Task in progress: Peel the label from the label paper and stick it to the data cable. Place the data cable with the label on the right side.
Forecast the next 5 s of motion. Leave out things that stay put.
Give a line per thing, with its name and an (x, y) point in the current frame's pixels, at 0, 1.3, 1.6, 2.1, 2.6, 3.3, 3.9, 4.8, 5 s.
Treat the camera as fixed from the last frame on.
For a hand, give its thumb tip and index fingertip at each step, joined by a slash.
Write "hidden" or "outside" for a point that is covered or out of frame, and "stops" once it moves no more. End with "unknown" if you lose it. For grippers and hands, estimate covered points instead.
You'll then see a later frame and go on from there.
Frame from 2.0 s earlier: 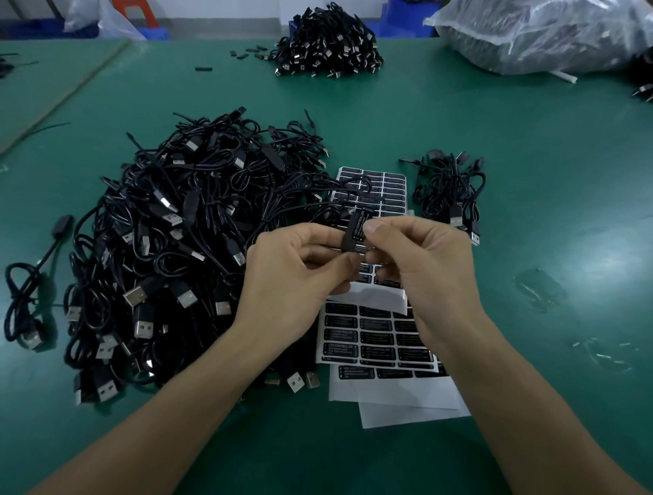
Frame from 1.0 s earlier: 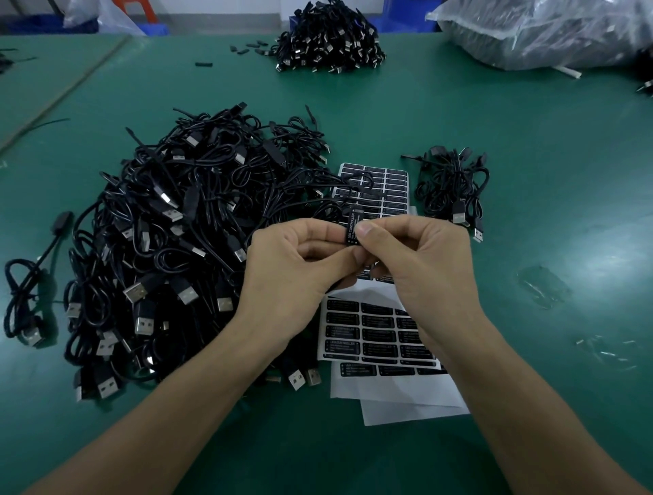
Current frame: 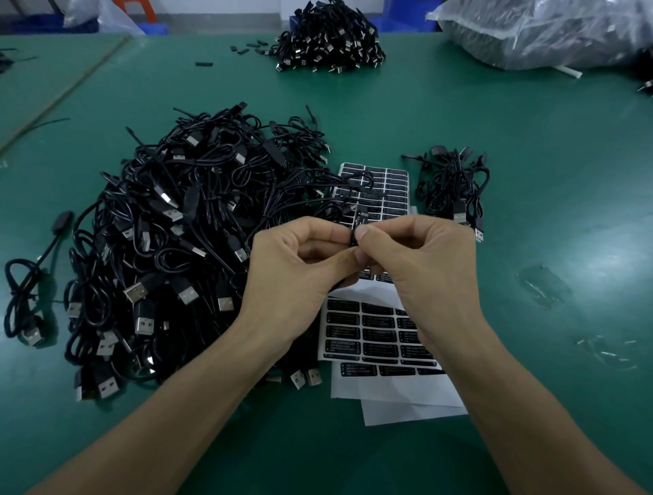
black USB data cable: (354, 241) (355, 240) (352, 244) (334, 242) (306, 242) (456, 174) (457, 184) hidden hidden
black USB data cable: hidden hidden hidden hidden hidden hidden (298, 215) (281, 180) (281, 187)
small black label: (358, 223) (355, 230) (352, 238) (319, 190) hidden hidden hidden hidden hidden
left hand: (369, 250)/(358, 241) (364, 245)/(369, 262) (365, 257)/(361, 269) (334, 198)/(330, 220) (246, 148)/(266, 181) (251, 173)/(268, 186) (229, 169)/(241, 172) (281, 186)/(270, 176) (298, 193)/(286, 198)
right hand: (359, 229)/(360, 234) (360, 216)/(355, 245) (360, 214)/(355, 250) (300, 266)/(306, 268) (299, 272)/(298, 268) (483, 148)/(469, 137) (307, 225)/(299, 193) (325, 186)/(314, 182) (344, 191)/(341, 206)

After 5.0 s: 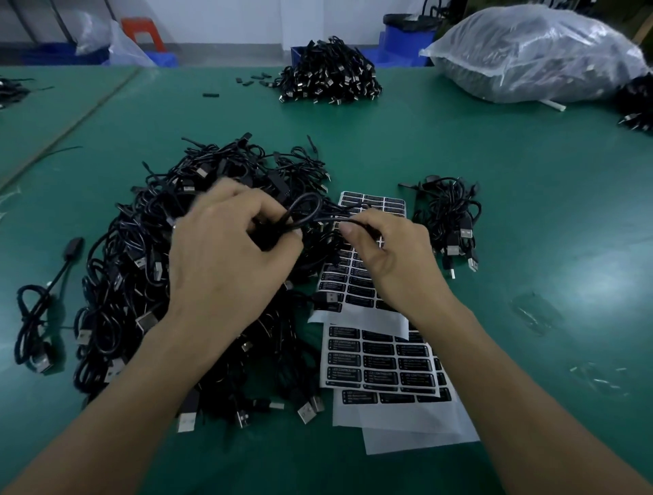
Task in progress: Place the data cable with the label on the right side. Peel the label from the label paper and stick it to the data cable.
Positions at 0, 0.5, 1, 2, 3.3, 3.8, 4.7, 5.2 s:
black USB data cable: (286, 219) (277, 223) (358, 273) (335, 265) (332, 280) (327, 281) (292, 240) (296, 244)
sheet of black labels: (355, 267) (355, 267) (355, 267) (372, 256) (370, 254) (370, 254) (373, 237) (373, 237)
small black label: hidden hidden hidden hidden (343, 295) (343, 295) (340, 279) (337, 280)
left hand: (302, 227)/(291, 232) (271, 212)/(254, 213) (362, 275)/(357, 287) (330, 260)/(320, 275) (347, 300)/(324, 296) (355, 301)/(328, 295) (321, 263)/(285, 266) (331, 268)/(294, 271)
right hand: (344, 222)/(341, 235) (373, 245)/(350, 243) (362, 272)/(365, 267) (353, 305)/(357, 282) (365, 298)/(372, 275) (364, 298)/(374, 272) (390, 270)/(419, 250) (332, 290)/(343, 289)

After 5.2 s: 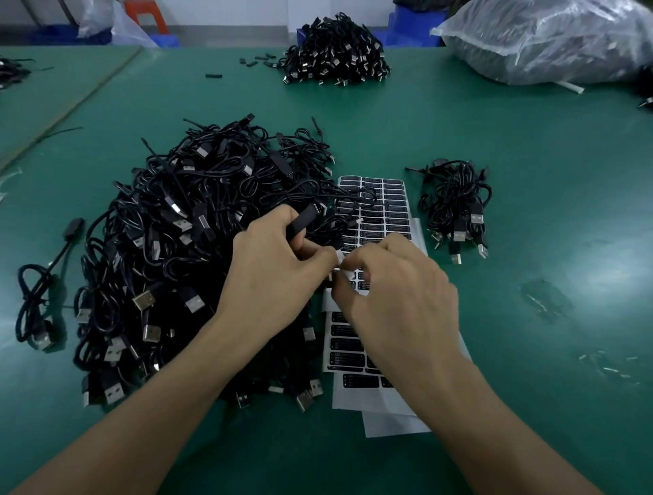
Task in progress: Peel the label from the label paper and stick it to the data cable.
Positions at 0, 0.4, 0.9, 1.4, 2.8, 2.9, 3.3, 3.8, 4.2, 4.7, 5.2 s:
black USB data cable: (298, 225) (322, 217) (351, 235) (352, 243) (352, 245) stops
small black label: (340, 262) (351, 249) (358, 227) (361, 227) (357, 232) stops
left hand: (333, 250)/(295, 252) (316, 214)/(310, 248) (350, 240)/(353, 235) (350, 258)/(353, 247) (360, 256)/(370, 245) (361, 258)/(370, 246) (360, 259)/(364, 245) (361, 264)/(365, 250) stops
right hand: (335, 273)/(346, 272) (354, 253)/(350, 262) (364, 236)/(358, 234) (368, 237)/(363, 235) (361, 237)/(358, 240) stops

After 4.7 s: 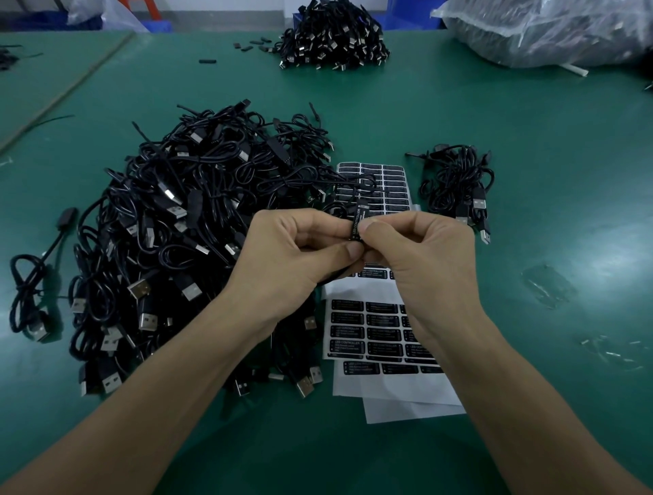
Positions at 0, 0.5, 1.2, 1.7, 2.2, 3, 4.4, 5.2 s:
right hand: (359, 224)/(362, 228) (359, 223)/(362, 227) (359, 226)/(362, 233) (359, 225)/(360, 232) (360, 225)/(361, 229) (357, 221)/(357, 227) (355, 225)/(360, 228) (354, 225)/(373, 206)

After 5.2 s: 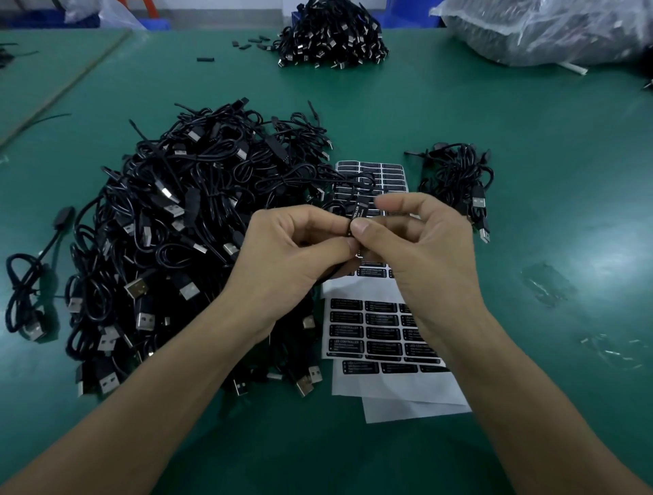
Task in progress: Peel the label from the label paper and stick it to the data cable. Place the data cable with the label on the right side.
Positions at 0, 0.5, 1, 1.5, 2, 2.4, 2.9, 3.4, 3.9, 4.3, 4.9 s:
black USB data cable: (353, 229) (355, 224) (354, 221) (336, 237) (331, 249) (346, 253) (482, 166) (458, 171) (460, 181) (474, 179) (474, 179)
black USB data cable: hidden hidden hidden hidden hidden hidden hidden hidden hidden (285, 243) (266, 203)
small black label: (359, 212) (357, 219) (356, 217) (342, 205) (329, 192) hidden hidden hidden hidden hidden hidden
left hand: (356, 244)/(361, 235) (362, 236)/(355, 245) (360, 229)/(358, 239) (338, 219)/(342, 222) (323, 205)/(328, 209) (306, 184)/(317, 190) (306, 190)/(315, 199) (279, 206)/(279, 194) (332, 251)/(291, 226) (303, 237)/(295, 215) (268, 168)/(261, 157)
right hand: (353, 224)/(372, 204) (362, 213)/(357, 225) (365, 212)/(353, 228) (320, 259)/(335, 234) (312, 265)/(329, 257) (360, 221)/(348, 207) (480, 128)/(482, 118) (445, 161)/(464, 146) (464, 144)/(491, 123) (344, 225)/(337, 225) (312, 269)/(312, 266)

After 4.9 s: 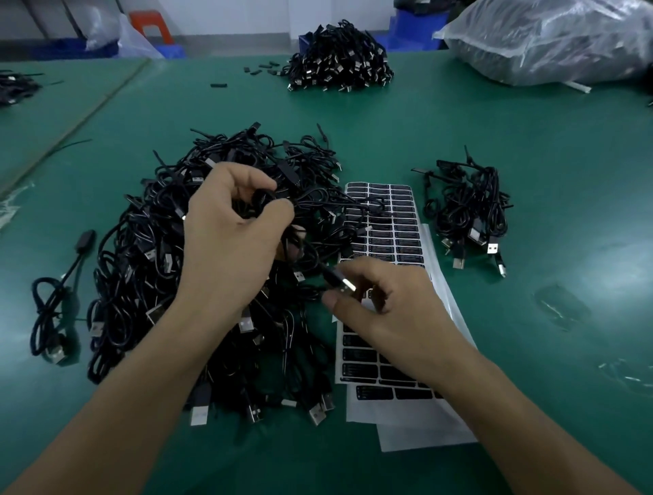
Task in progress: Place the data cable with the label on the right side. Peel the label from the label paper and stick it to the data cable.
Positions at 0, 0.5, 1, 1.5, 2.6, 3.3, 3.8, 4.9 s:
black USB data cable: (281, 230) (285, 270) (311, 259) (239, 289) (245, 292) (247, 292) (251, 297) (254, 311)
sheet of black labels: (384, 243) (384, 243) (384, 243) (384, 243) (384, 243) (399, 255) (394, 250) (392, 254)
left hand: (283, 197)/(276, 187) (293, 263)/(322, 239) (342, 256)/(340, 268) (367, 251)/(365, 295) (361, 267)/(357, 276) (362, 268)/(358, 275) (366, 266)/(368, 267) (360, 279)/(335, 277)
right hand: (325, 294)/(326, 291) (336, 279)/(379, 185) (378, 242)/(383, 208) (379, 266)/(372, 248) (458, 213)/(451, 216) (447, 221)/(439, 223) (401, 282)/(401, 267) (402, 294)/(418, 267)

